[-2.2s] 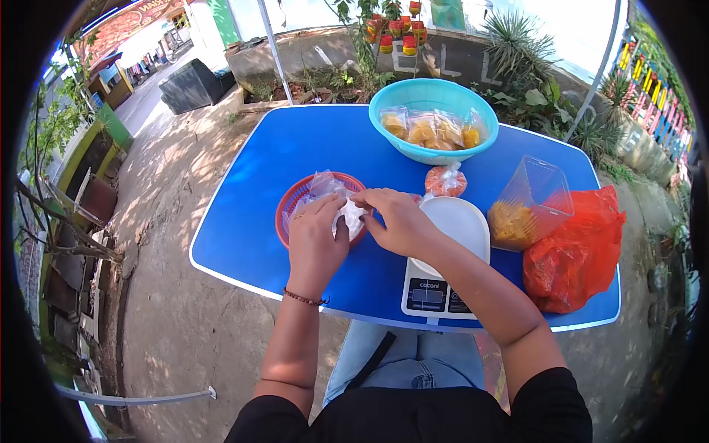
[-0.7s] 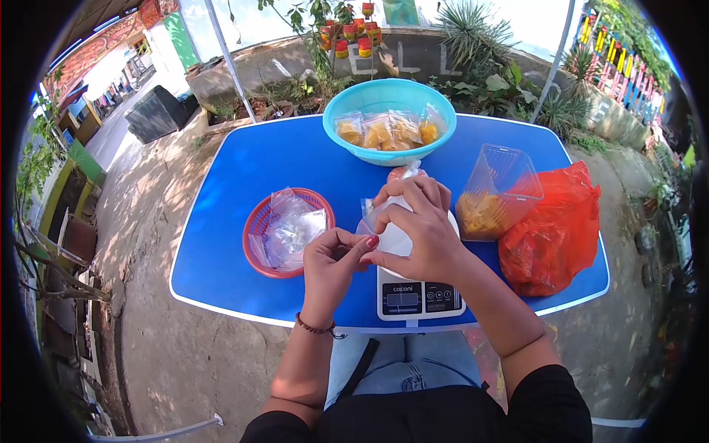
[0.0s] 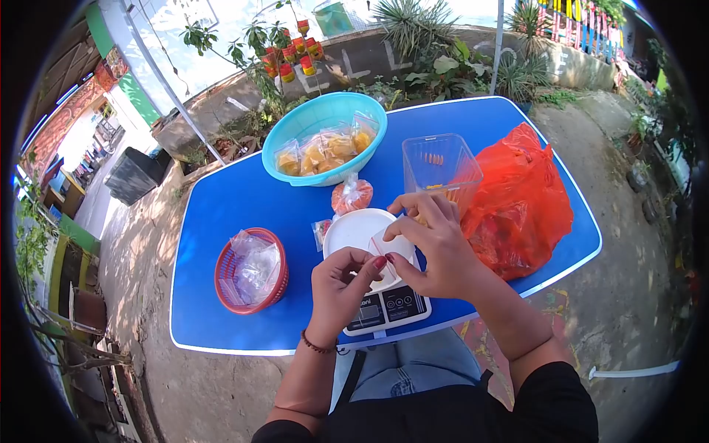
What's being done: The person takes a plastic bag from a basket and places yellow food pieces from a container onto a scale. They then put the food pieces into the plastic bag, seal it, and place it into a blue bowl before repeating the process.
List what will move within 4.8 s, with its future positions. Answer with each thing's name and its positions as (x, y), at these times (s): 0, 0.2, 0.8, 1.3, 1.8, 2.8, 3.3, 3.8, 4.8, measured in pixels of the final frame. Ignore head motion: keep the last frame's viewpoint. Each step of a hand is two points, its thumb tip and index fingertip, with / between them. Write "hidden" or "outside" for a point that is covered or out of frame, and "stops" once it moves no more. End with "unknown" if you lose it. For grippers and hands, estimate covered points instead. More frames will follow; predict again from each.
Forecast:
small clear zip bag: (388, 250) (386, 255) (373, 258) (386, 225) (412, 173) (414, 176) (405, 179) (345, 206) (319, 246)
handful of yellow food pieces: hidden hidden hidden hidden hidden hidden hidden (425, 147) (355, 258)
left hand: (379, 262)/(375, 266) (379, 262)/(374, 267) (387, 279)/(370, 253) (411, 236)/(384, 202) (441, 170)/(415, 155) (441, 180)/(412, 157) (433, 182)/(407, 157) (375, 201)/(355, 176) (336, 240)/(324, 224)
right hand: (399, 255)/(400, 239) (388, 281)/(391, 259) (392, 264)/(384, 258) (411, 205)/(406, 197) (418, 195)/(413, 185) (430, 204)/(426, 194) (431, 190)/(427, 184) (430, 149)/(419, 140) (365, 244)/(352, 239)

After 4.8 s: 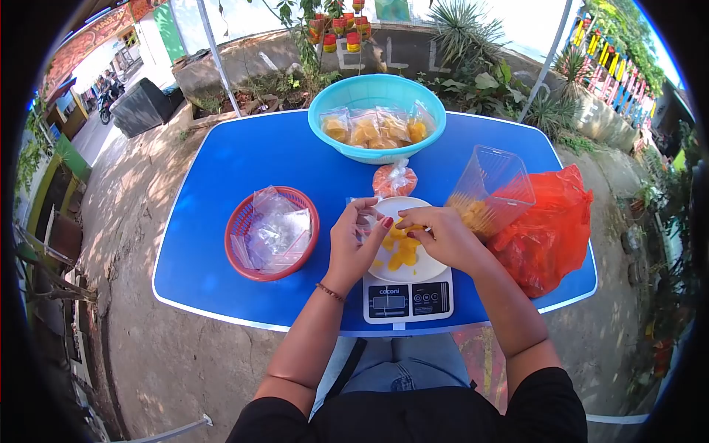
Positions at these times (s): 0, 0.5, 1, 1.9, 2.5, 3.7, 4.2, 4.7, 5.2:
small clear zip bag: (366, 223) (363, 221) (384, 201) (376, 197) (381, 204) (398, 173) (378, 216) (396, 229) (368, 214)
left hand: (387, 221)/(375, 202) (385, 224)/(369, 203) (404, 202)/(382, 176) (405, 194)/(379, 170) (407, 204)/(383, 180) (425, 175)/(408, 148) (385, 225)/(376, 178) (400, 240)/(409, 206) (383, 218)/(364, 183)
right hand: (413, 233)/(401, 224) (415, 231)/(407, 226) (429, 227)/(420, 221) (429, 232)/(417, 225) (438, 225)/(425, 220) (440, 215)/(439, 205) (413, 225)/(408, 218) (410, 235)/(407, 222) (403, 256)/(398, 240)

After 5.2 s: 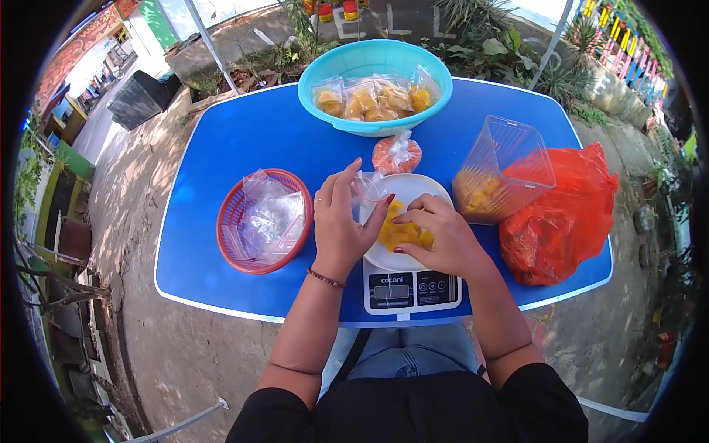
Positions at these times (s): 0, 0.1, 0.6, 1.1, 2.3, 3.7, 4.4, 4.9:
small clear zip bag: (364, 197) (366, 197) (368, 195) (396, 218) (377, 196) (376, 198) (389, 206) (368, 196)
handful of yellow food pieces: (402, 231) (402, 229) (393, 226) (413, 226) (409, 221) (414, 224) (414, 224) (408, 227)
left hand: (382, 200)/(357, 163) (385, 201)/(359, 162) (386, 200)/(363, 161) (409, 224)/(402, 186) (392, 206)/(371, 167) (390, 206)/(368, 166) (399, 213)/(385, 172) (388, 202)/(360, 162)
right hand: (406, 242)/(400, 225) (404, 238)/(400, 219) (405, 230)/(399, 222) (420, 215)/(422, 209) (417, 213)/(415, 205) (421, 208)/(416, 199) (419, 211)/(414, 200) (411, 220)/(405, 212)

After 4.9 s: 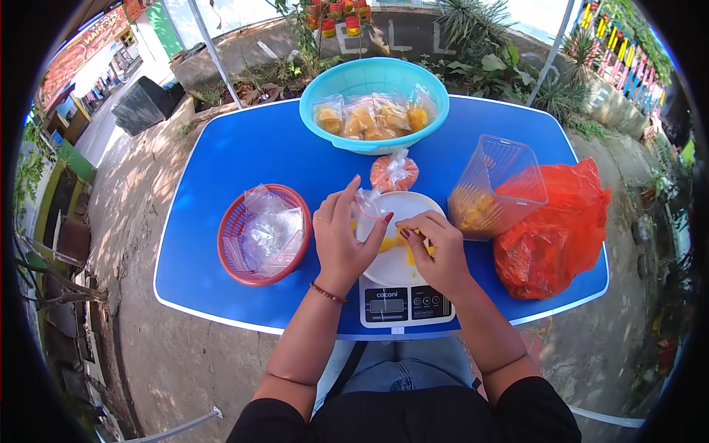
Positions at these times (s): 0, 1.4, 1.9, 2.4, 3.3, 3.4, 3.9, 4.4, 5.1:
small clear zip bag: (364, 213) (353, 213) (355, 214) (363, 221) (382, 237) (389, 236) (362, 209) (357, 208) (384, 233)
handful of yellow food pieces: (403, 244) (407, 243) (405, 237) (400, 238) (409, 235) (398, 238) (377, 230) (362, 225) (387, 235)
left hand: (384, 219)/(358, 180) (366, 209)/(365, 193) (345, 196)/(363, 189) (362, 204)/(369, 195) (391, 226)/(404, 217) (383, 222)/(402, 218) (337, 195)/(363, 181) (343, 195)/(362, 187) (397, 239)/(388, 223)
right hand: (406, 236)/(401, 229) (418, 245)/(409, 219) (412, 245)/(402, 223) (410, 242)/(404, 235) (411, 240)/(405, 225) (413, 232)/(411, 216) (406, 239)/(403, 223) (395, 249)/(391, 241) (426, 227)/(432, 221)

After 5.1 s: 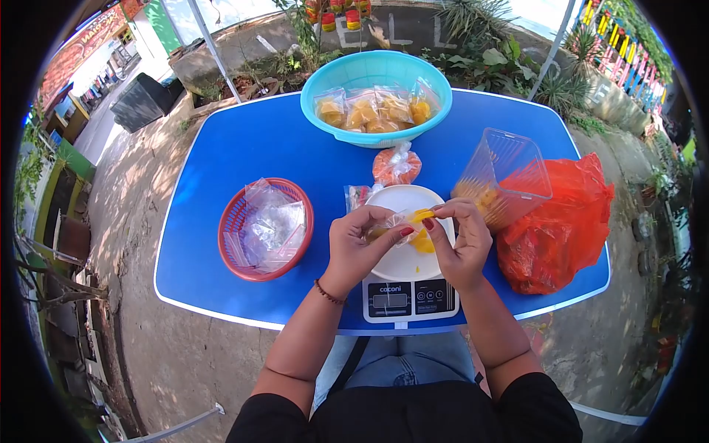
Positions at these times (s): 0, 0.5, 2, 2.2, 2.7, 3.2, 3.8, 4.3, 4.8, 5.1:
small clear zip bag: (388, 227) (378, 218) (402, 228) (381, 217) (360, 204) (369, 211) (392, 228) (398, 225) (359, 207) (362, 208)
handful of yellow food pieces: (391, 229) (382, 236) (400, 240) (382, 233) (368, 220) (373, 228) (390, 232) (377, 227) (363, 221) (364, 224)
left hand: (400, 233)/(392, 217) (370, 201)/(387, 191) (403, 233)/(405, 217) (371, 199)/(386, 191) (345, 188)/(366, 179) (358, 193)/(375, 189) (408, 238)/(404, 214) (403, 230)/(403, 212) (348, 192)/(361, 184) (344, 190)/(369, 187)
right hand: (431, 221)/(436, 214) (428, 227)/(423, 204) (419, 231)/(415, 221) (430, 218)/(425, 206) (406, 241)/(403, 223) (410, 230)/(410, 223) (436, 214)/(436, 209) (425, 224)/(419, 213) (400, 243)/(396, 233) (405, 242)/(401, 233)

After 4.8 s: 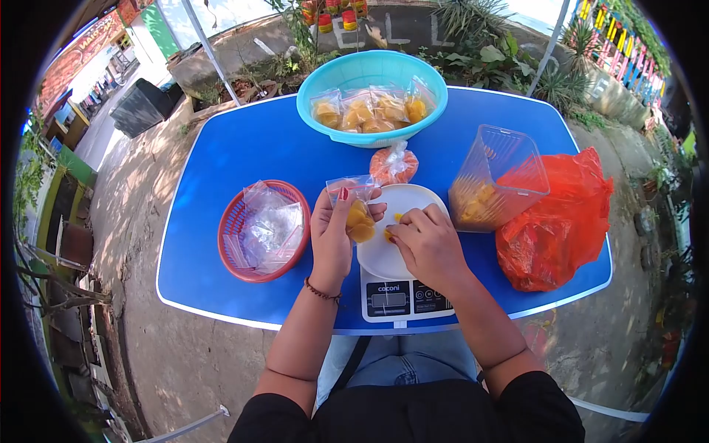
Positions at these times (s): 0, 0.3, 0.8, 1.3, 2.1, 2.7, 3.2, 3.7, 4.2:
small clear zip bag: (354, 207) (358, 208) (364, 211) (388, 221) (363, 215) (367, 217) (383, 221) (366, 215) (381, 227)
handful of yellow food pieces: (359, 221) (360, 224) (364, 225) (379, 227) (366, 234) (368, 238) (375, 230) (370, 231) (376, 240)
left hand: (343, 193)/(356, 184) (339, 190)/(364, 187) (353, 193)/(371, 192) (401, 232)/(392, 207) (336, 190)/(373, 188) (370, 208)/(378, 197) (402, 233)/(397, 208) (364, 201)/(378, 195) (390, 220)/(391, 208)
right hand: (398, 242)/(393, 232) (402, 242)/(398, 232) (401, 242)/(402, 234) (430, 215)/(432, 208) (422, 225)/(412, 214) (413, 226)/(411, 216) (434, 211)/(431, 202) (409, 246)/(405, 232) (429, 216)/(438, 203)

